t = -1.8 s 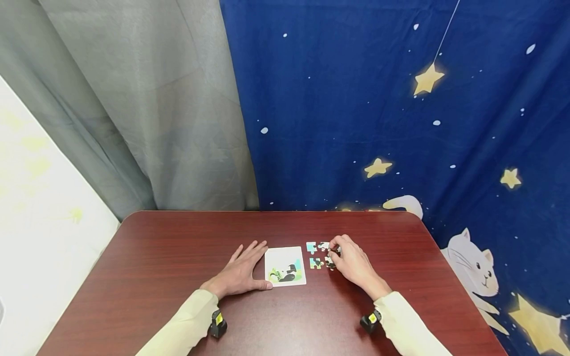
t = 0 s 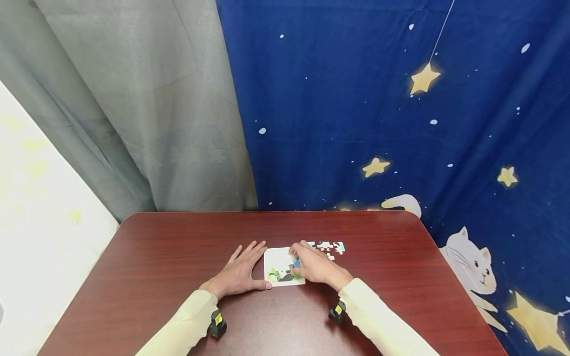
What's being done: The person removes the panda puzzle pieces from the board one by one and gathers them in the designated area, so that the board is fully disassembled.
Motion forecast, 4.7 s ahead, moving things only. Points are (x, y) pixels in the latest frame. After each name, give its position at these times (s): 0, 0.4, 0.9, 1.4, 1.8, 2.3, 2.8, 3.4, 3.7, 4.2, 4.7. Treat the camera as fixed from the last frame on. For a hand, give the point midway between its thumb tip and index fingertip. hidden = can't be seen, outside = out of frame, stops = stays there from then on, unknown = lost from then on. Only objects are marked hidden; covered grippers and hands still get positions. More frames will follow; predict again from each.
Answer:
blue and black edge puzzle piece: (296, 264) (296, 263) (295, 264) (296, 265) (297, 264) (297, 262) (302, 263) (318, 267) (329, 265) (345, 261) (349, 261)
right hand: (285, 265) (286, 266) (286, 269) (287, 269) (289, 267) (290, 266) (294, 267) (310, 271) (321, 271) (336, 265) (343, 261)

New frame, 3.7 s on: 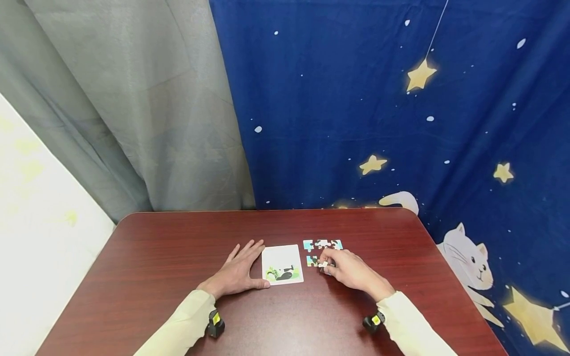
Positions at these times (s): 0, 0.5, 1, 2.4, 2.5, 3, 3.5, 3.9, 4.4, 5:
blue and black edge puzzle piece: (327, 263) (343, 259) stops
right hand: (319, 269) (334, 263) (341, 259) (305, 258) (298, 259) (274, 267) (266, 274) stops

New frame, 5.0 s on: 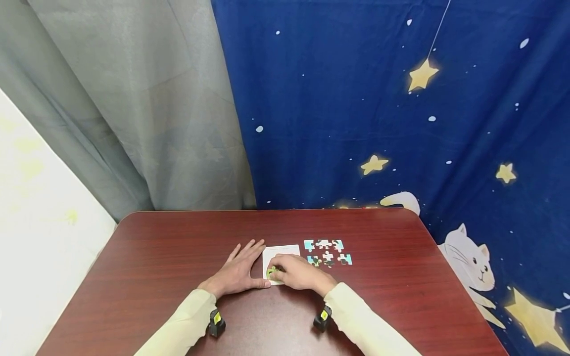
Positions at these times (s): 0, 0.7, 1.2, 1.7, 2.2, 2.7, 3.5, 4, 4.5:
light green corner puzzle piece: (273, 272) (277, 274) (285, 284) (302, 282) (315, 280) stops
right hand: (265, 277) (270, 274) (281, 283) (295, 279) (309, 275) (312, 276) (302, 268) (283, 273) (279, 276)

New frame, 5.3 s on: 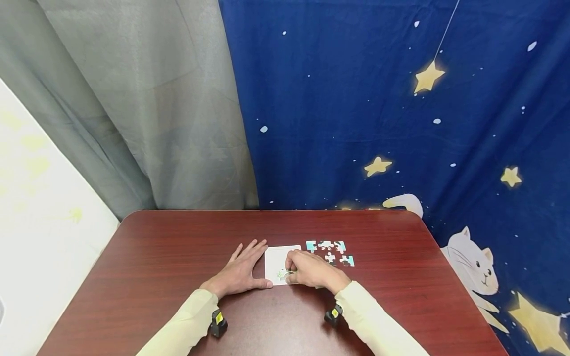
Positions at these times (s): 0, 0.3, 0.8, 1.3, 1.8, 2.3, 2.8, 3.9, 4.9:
black and green panda body puzzle piece: (284, 275) (284, 275) (284, 275) (293, 285) (310, 293) (329, 288) (340, 280) (338, 280) hidden
right hand: (283, 277) (284, 276) (283, 274) (293, 283) (311, 291) (330, 287) (342, 279) (327, 266) (290, 277)

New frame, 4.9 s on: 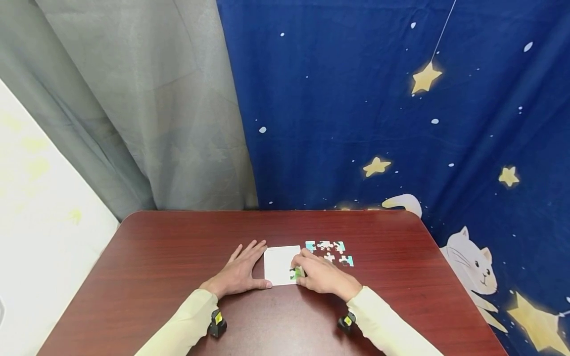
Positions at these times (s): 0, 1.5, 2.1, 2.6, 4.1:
green corner puzzle piece with black tab: (297, 273) (299, 278) (316, 282) (333, 280) (356, 280)
right hand: (290, 277) (293, 272) (307, 278) (326, 274) (349, 271)

